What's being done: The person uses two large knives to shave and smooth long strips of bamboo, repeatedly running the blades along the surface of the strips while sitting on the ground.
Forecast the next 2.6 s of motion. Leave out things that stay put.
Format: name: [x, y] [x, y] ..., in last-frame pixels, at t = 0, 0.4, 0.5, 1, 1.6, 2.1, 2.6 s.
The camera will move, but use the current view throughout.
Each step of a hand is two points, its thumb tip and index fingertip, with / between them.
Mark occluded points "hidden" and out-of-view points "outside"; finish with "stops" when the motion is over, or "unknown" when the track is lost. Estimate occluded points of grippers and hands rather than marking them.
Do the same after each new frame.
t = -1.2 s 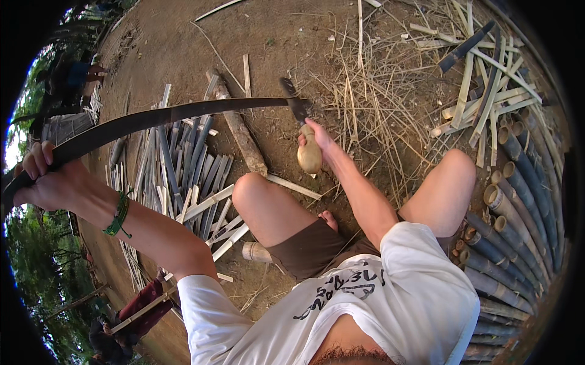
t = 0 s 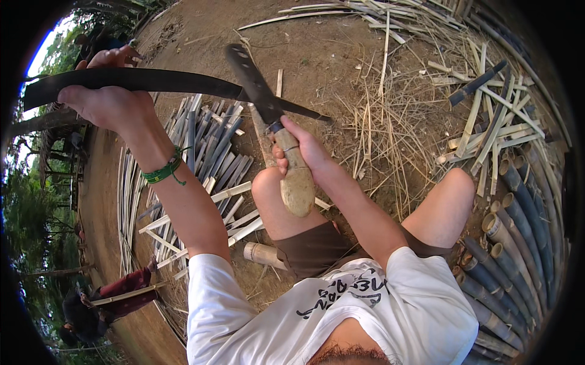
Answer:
long bamboo strip with dark skin: [183, 82] [189, 79] [195, 78] [203, 85] [208, 95] [215, 100] [209, 108]
large knife with wooden handle: [271, 119] [317, 107] [307, 106] [276, 121] [299, 130] [296, 121] [332, 136]
left hand: [61, 105]/[89, 63] [62, 100]/[92, 62] [60, 97]/[93, 59] [48, 114]/[85, 74] [43, 141]/[83, 101] [51, 128]/[91, 104] [53, 160]/[85, 127]
right hand: [289, 118]/[277, 138] [312, 131]/[323, 127] [303, 137]/[315, 130] [287, 148]/[297, 145] [314, 153]/[318, 147] [313, 138]/[318, 144] [326, 137]/[330, 145]

